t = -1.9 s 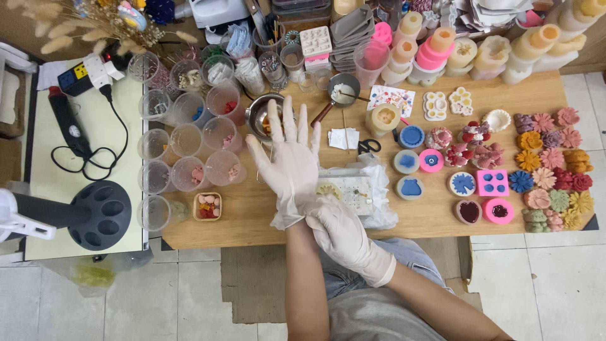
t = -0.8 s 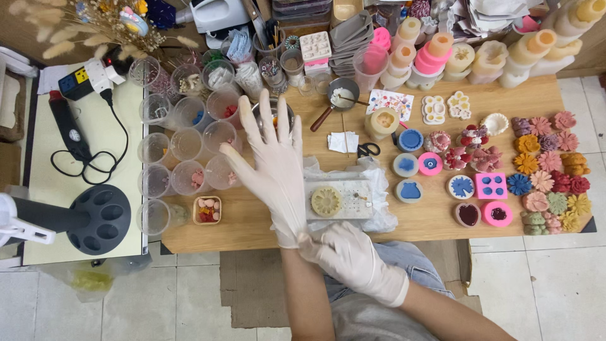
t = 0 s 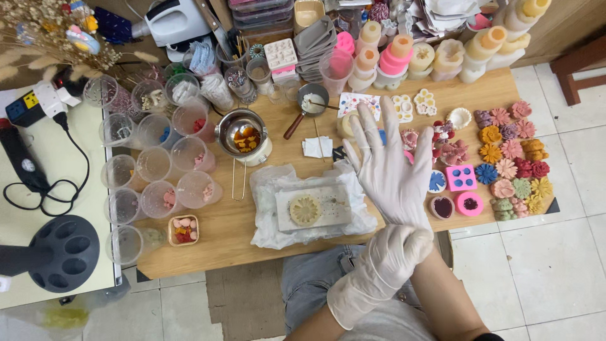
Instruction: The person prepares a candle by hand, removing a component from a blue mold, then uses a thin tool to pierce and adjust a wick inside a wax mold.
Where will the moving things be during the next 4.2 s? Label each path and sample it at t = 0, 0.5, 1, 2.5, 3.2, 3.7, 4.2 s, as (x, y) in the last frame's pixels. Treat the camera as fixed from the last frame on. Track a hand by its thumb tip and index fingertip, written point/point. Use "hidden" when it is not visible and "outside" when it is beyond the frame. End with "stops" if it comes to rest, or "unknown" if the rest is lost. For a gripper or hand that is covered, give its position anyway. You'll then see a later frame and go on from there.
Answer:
short candle wick with metal tab: hidden hidden hidden (331, 223) (320, 214) (310, 208) (299, 206)
left hand: (424, 248)/(426, 236) (425, 260)/(424, 232) (322, 219)/(317, 209) (330, 234)/(322, 225) (313, 224)/(316, 215) (306, 220)/(294, 212) (301, 220)/(293, 212)
right hand: (438, 130)/(390, 96) (353, 155)/(351, 131) (342, 203)/(343, 198) (339, 227)/(344, 217) (325, 226)/(319, 208) (319, 216)/(314, 205) (307, 219)/(304, 206)

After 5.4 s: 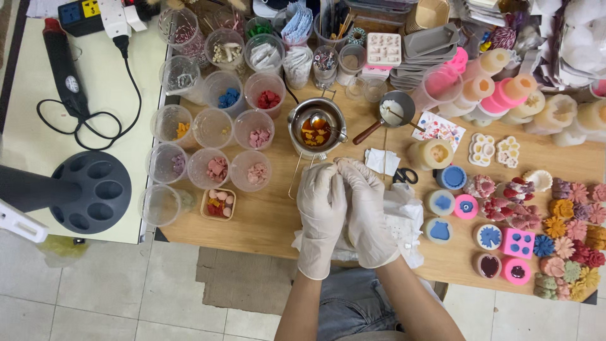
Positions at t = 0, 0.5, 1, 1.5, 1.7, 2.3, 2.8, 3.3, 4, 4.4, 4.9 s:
short candle wick with metal tab: (336, 164) (328, 140) (304, 139) (296, 138) (297, 138) (319, 145) (329, 150) (341, 158) (391, 199) (421, 237) (451, 262)
left hand: (338, 174)/(336, 169) (325, 154)/(322, 147) (307, 145)/(303, 142) (295, 145)/(291, 137) (296, 145)/(293, 138) (316, 153)/(313, 145) (328, 161)/(326, 152) (342, 169)/(343, 161) (380, 206)/(384, 200) (412, 241)/(413, 240) (443, 272)/(444, 267)
right hand: (346, 169)/(344, 164) (331, 147)/(329, 144) (335, 124)/(335, 120) (326, 133)/(330, 126) (332, 130)/(326, 118) (325, 154)/(324, 142) (336, 158)/(336, 148) (349, 161)/(349, 155) (395, 210)/(385, 194) (422, 244)/(421, 235) (445, 265)/(450, 250)

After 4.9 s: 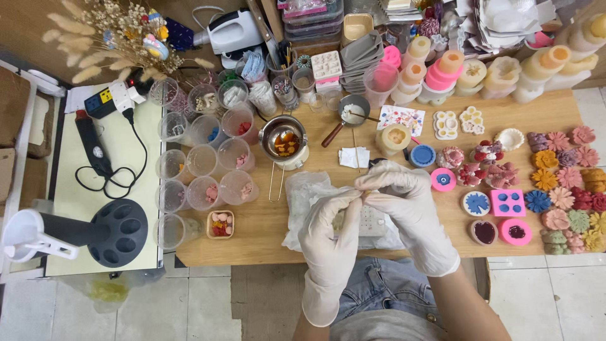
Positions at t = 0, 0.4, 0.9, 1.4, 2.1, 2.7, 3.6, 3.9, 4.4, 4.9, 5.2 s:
short candle wick with metal tab: (364, 196) (372, 203) (367, 206) (345, 195) (295, 160) (275, 151) (286, 146) stops
left hand: (355, 204)/(353, 199) (369, 210)/(365, 205) (361, 216)/(365, 213) (345, 204)/(347, 200) (298, 166)/(296, 164) (275, 156)/(277, 155) (287, 149)/(286, 147) (287, 151)/(286, 149) (285, 150)/(284, 147) (282, 148)/(280, 143) (284, 153)/(284, 149)
right hand: (365, 203)/(365, 189) (372, 209)/(376, 201) (371, 216)/(365, 202) (352, 197)/(349, 191) (309, 138)/(307, 134) (293, 145)/(293, 139) (294, 146)/(290, 144) (290, 148)/(287, 146) (293, 149)/(290, 146) (291, 146)/(288, 143) (295, 135)/(293, 133)

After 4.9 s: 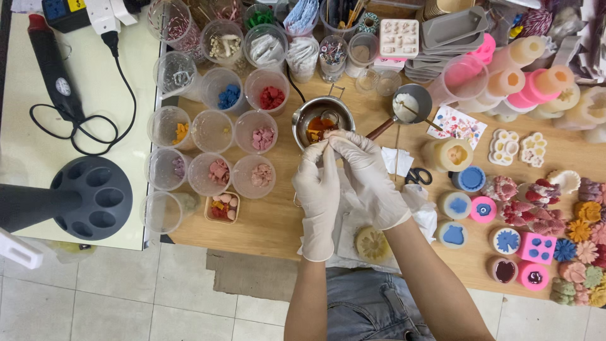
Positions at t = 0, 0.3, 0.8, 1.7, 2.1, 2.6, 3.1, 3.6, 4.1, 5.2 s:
round cream silicone flower mold: (373, 243) (373, 243) (373, 243) (373, 243) (373, 243) (373, 243) (373, 243) (373, 243) (369, 239) (446, 304)
short candle wick with metal tab: (328, 138) (325, 141) (316, 143) (329, 150) (324, 133) (317, 133) (345, 151) (384, 187) (433, 229) outside
left hand: (330, 149)/(327, 141) (326, 151)/(325, 144) (313, 151)/(319, 149) (325, 154)/(332, 153) (320, 141)/(322, 137) (324, 140)/(319, 136) (344, 160)/(338, 153) (392, 201)/(388, 199) (383, 251)/(372, 238) outside/(461, 324)
right hand: (336, 142)/(332, 136) (340, 123)/(337, 118) (325, 141)/(319, 136) (338, 152)/(331, 147) (334, 125)/(332, 122) (328, 135)/(326, 129) (353, 155)/(350, 146) (391, 189)/(388, 178) (438, 243)/(432, 228) outside

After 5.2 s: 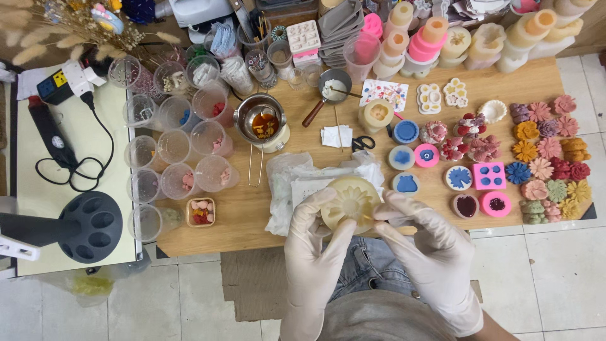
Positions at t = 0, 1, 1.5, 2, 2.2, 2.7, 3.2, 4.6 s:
round cream silicone flower mold: (351, 205) (342, 193) (301, 191) (298, 196) (298, 194) (315, 196) (344, 219) (349, 220)
short candle wick with metal tab: (370, 219) (341, 191) (299, 190) (295, 194) (295, 189) (312, 195) (342, 222) (348, 229)
thin wooden skewer: (338, 128) (338, 128) (338, 128) (338, 128) (341, 120) (364, 154) (435, 257) (421, 274)
left hand: (352, 225)/(333, 193) (334, 202)/(321, 178) (289, 199)/(280, 181) (282, 203)/(278, 186) (283, 201)/(278, 182) (324, 211)/(299, 183) (354, 239)/(329, 208) (360, 240)/(333, 211)
right hand: (381, 235)/(392, 198) (353, 213)/(354, 174) (367, 123)/(368, 115) (343, 136)/(348, 137) (344, 134)/(351, 134) (375, 151)/(379, 142) (373, 244)/(384, 253) (367, 253)/(377, 243)

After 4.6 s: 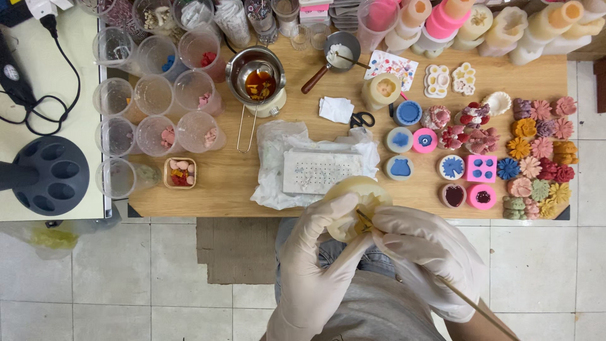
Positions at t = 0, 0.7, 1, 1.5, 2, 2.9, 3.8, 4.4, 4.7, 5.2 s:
round cream silicone flower mold: (358, 208) (359, 207) (363, 208) (359, 204) (325, 188) (356, 157) (362, 176) (359, 198) (360, 213) (366, 214)
short candle wick with metal tab: (362, 222) (362, 221) (362, 217) (363, 213) (321, 192) hidden hidden (359, 201) (365, 217) (372, 216)
thin wooden skewer: (447, 283) (435, 289) (441, 291) (458, 239) (360, 122) (337, 109) stops
left hand: (375, 236)/(350, 201) (374, 234)/(354, 203) (378, 236)/(361, 207) (372, 227)/(355, 188) (320, 215)/(307, 155) (326, 185)/(336, 162) (343, 189)/(349, 180) (339, 207)/(339, 177) (344, 220)/(346, 182) (356, 219)/(362, 196)
right hand: (377, 248)/(394, 241) (375, 254)/(378, 235) (376, 250)/(375, 230) (388, 224)/(403, 219) (356, 123)/(361, 111) (355, 191)/(358, 153) (369, 203)/(373, 175) (382, 225)/(393, 188) (384, 241)/(388, 201) (384, 232)/(384, 202)

